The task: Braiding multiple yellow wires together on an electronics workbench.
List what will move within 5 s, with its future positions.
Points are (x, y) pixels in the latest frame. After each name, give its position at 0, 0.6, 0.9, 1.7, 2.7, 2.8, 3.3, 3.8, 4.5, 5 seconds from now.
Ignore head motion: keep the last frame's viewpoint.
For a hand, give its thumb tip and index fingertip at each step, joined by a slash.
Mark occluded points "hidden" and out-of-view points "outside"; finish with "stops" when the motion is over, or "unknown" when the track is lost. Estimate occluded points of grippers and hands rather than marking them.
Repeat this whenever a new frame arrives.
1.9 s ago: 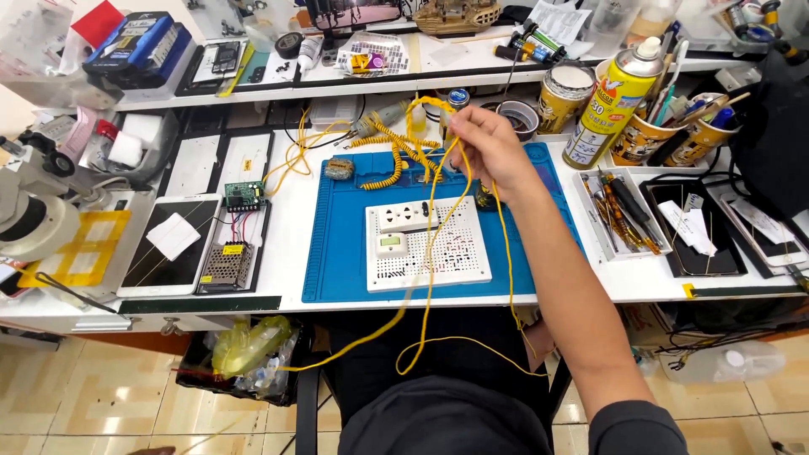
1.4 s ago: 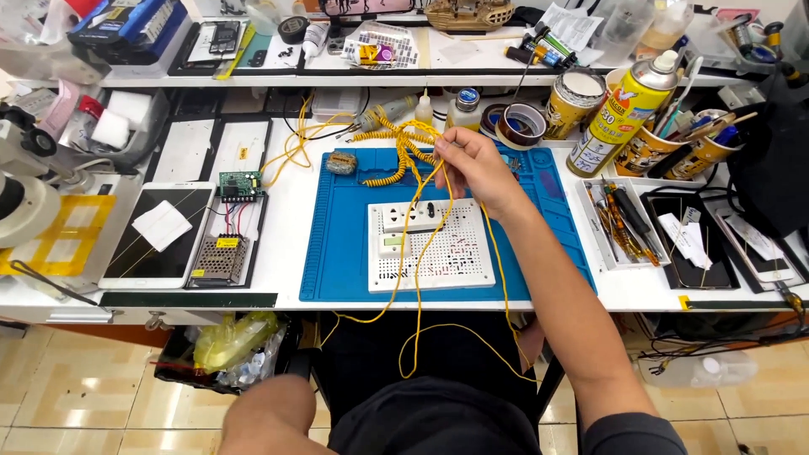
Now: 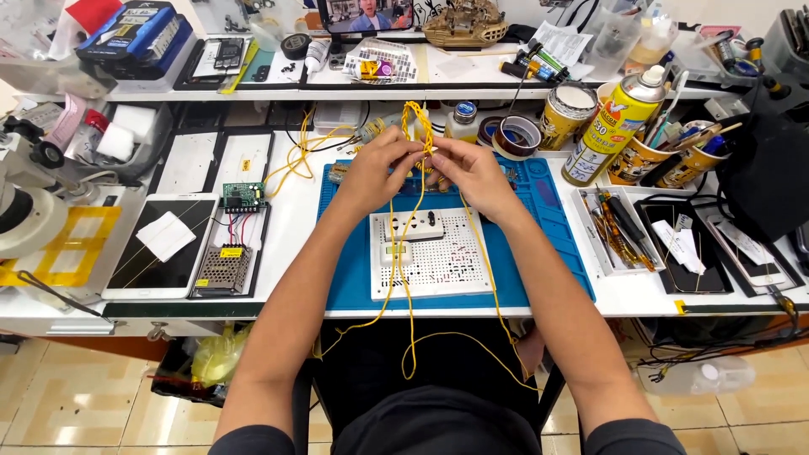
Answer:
bunch of partly braided yellow wires: (423, 164) (425, 164) (427, 164) (413, 165) (377, 134) (381, 135) (403, 173) (415, 161) (411, 166) (409, 169)
left hand: (418, 152)/(426, 149) (422, 148)/(429, 153) (422, 145)/(425, 149) (417, 144)/(424, 140) (371, 125)/(377, 122) (375, 126)/(380, 124) (419, 148)/(417, 143) (414, 154)/(419, 139) (414, 157)/(417, 134) (422, 167)/(415, 138)
right hand: (433, 159)/(426, 138) (436, 155)/(428, 142) (419, 173)/(426, 136) (440, 149)/(445, 140) (666, 383)/(635, 370) (708, 378)/(681, 372) (493, 211)/(492, 192) (426, 147)/(426, 140) (428, 150)/(422, 145) (423, 155)/(420, 147)

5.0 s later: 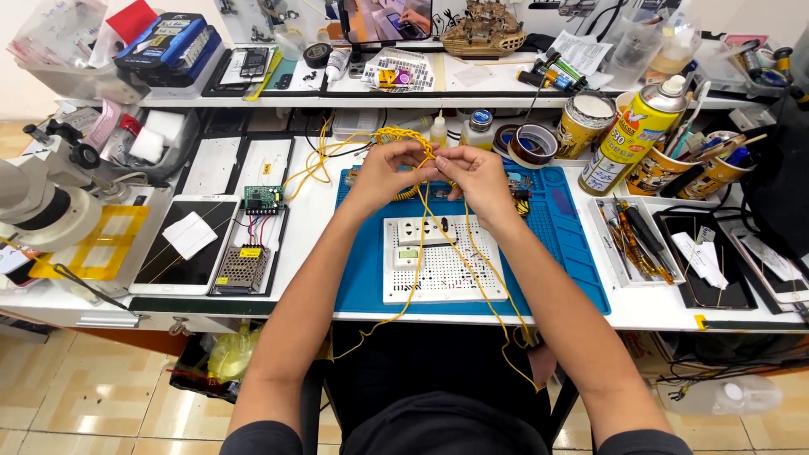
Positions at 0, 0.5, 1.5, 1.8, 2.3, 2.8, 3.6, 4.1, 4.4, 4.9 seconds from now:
bunch of partly braided yellow wires: (422, 174) (429, 176) (425, 177) (424, 177) (424, 179) (427, 175) (420, 178) (405, 178) (398, 196) (413, 194)
left hand: (435, 172)/(429, 144) (432, 170)/(430, 155) (429, 170)/(423, 163) (426, 173)/(420, 166) (428, 175)/(425, 171) (424, 170)/(426, 169) (423, 167)/(419, 161) (406, 174)/(398, 167) (399, 191)/(370, 181) (418, 191)/(416, 191)
right hand: (437, 161)/(434, 152) (436, 161)/(428, 153) (430, 172)/(431, 154) (427, 174)/(425, 156) (426, 177)/(422, 159) (432, 171)/(431, 154) (436, 181)/(435, 152) (463, 230)/(452, 208) (668, 394)/(646, 343) (624, 315)/(623, 278)

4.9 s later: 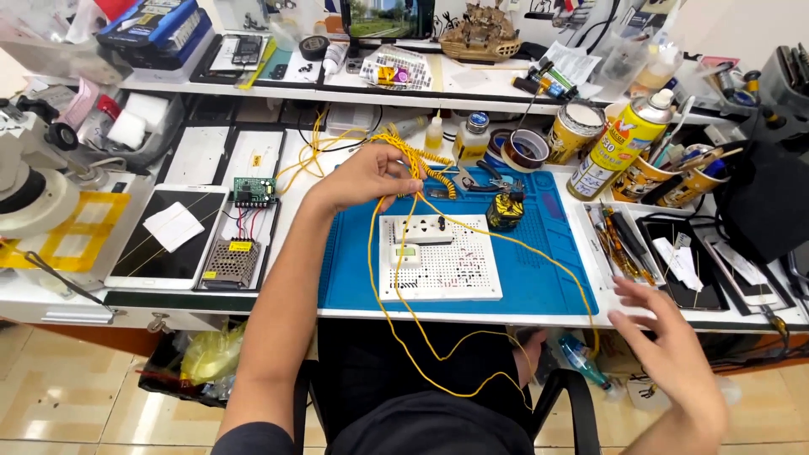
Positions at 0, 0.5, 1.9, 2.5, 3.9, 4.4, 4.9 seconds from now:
bunch of partly braided yellow wires: (416, 191) (415, 172) (421, 174) (425, 174) (421, 174) (427, 178) (425, 179)
left hand: (422, 187)/(418, 188) (420, 170)/(414, 151) (425, 168)/(427, 128) (426, 170)/(429, 134) (419, 186)/(431, 153) (424, 172)/(423, 153) (430, 166)/(424, 167)
right hand: (615, 314)/(613, 279) (415, 179)/(417, 150) (437, 158)/(423, 154) (433, 161)/(425, 160) (433, 162)/(433, 158) (431, 168)/(428, 165) (432, 166)/(446, 145)

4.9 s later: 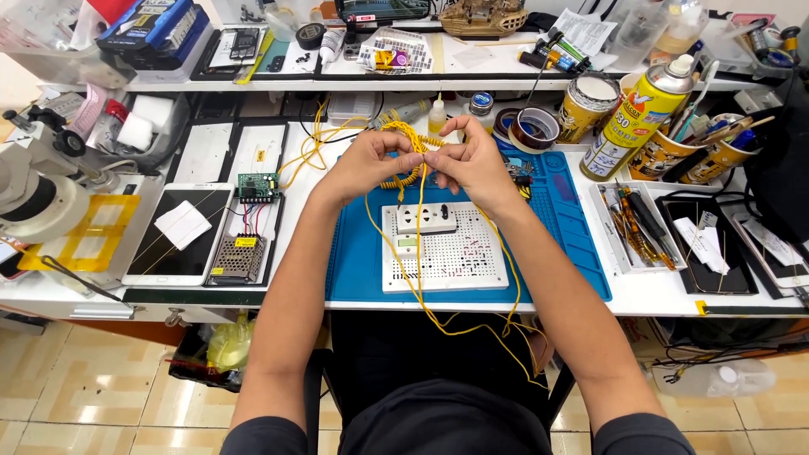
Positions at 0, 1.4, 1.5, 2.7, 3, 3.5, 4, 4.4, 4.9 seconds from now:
bunch of partly braided yellow wires: (422, 169) (411, 157) (413, 158) (406, 175) (394, 178) (365, 160) (418, 168) (416, 154) (424, 158)
left hand: (426, 156)/(420, 157) (415, 135)/(412, 137) (417, 139)/(413, 140) (401, 162)/(399, 173) (399, 168)/(385, 184) (375, 150)/(365, 169) (420, 160)/(414, 165) (421, 146)/(425, 148) (426, 147)/(436, 152)
right hand: (427, 156)/(443, 133) (421, 161)/(419, 143) (426, 161)/(422, 143) (434, 198)/(421, 198) (570, 337)/(539, 296) (772, 409)/(739, 377) (456, 196)/(457, 161) (435, 151)/(428, 128) (439, 148)/(434, 119)

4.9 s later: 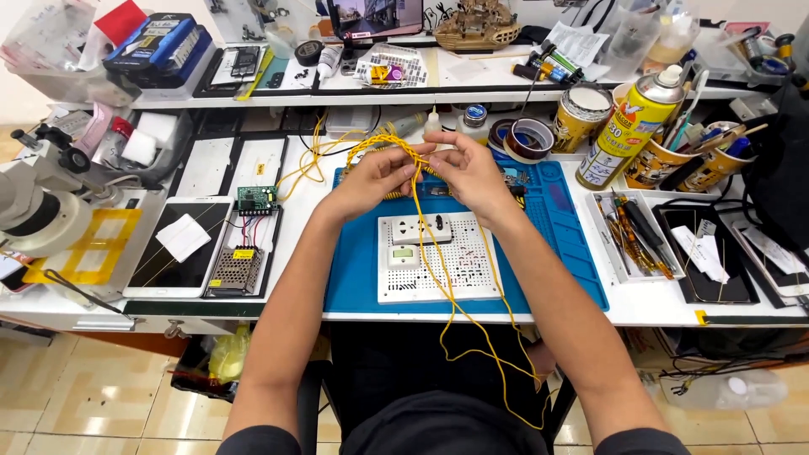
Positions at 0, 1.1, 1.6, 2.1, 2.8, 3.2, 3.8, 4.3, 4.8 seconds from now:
left hand: (417, 163)/(427, 168) (410, 170)/(411, 170) (408, 170)/(408, 174) (414, 175)/(407, 186) (407, 189)/(411, 172) (411, 190)/(413, 183) (405, 176)/(399, 171) (414, 162)/(414, 149) (416, 174)/(413, 143)
right hand: (430, 163)/(425, 135) (430, 165)/(423, 163) (424, 169)/(421, 183) (425, 166)/(424, 179) (421, 168)/(420, 178) (427, 166)/(422, 173) (427, 163)/(415, 158) (428, 160)/(420, 151) (427, 163)/(424, 148)

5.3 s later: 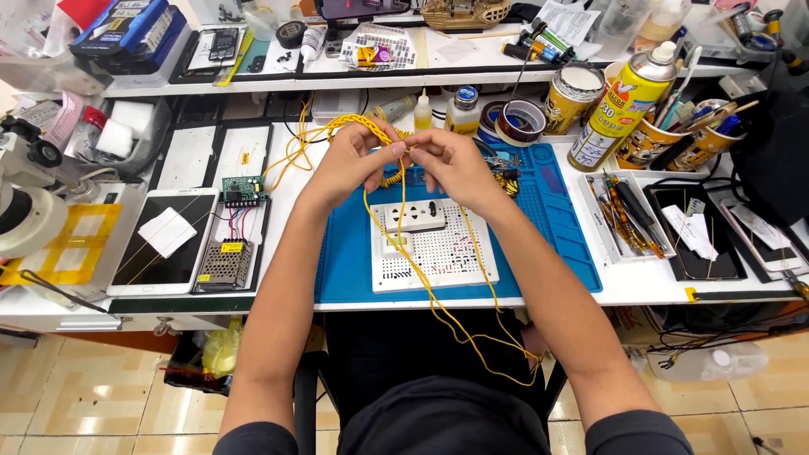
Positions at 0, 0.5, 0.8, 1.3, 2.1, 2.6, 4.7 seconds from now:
bunch of partly braided yellow wires: (402, 162) (406, 160) (409, 157) (404, 160) (410, 162) (408, 167) (393, 178)
left hand: (403, 149)/(400, 139) (404, 145)/(404, 143) (403, 146)/(404, 134) (401, 150)/(403, 133) (406, 152)/(403, 139) (401, 162)/(403, 145) (394, 173)/(396, 159)
right hand: (413, 152)/(402, 141) (414, 151)/(416, 129) (415, 150)/(417, 128) (407, 151)/(411, 131) (410, 161)/(406, 150) (418, 155)/(410, 164) unknown

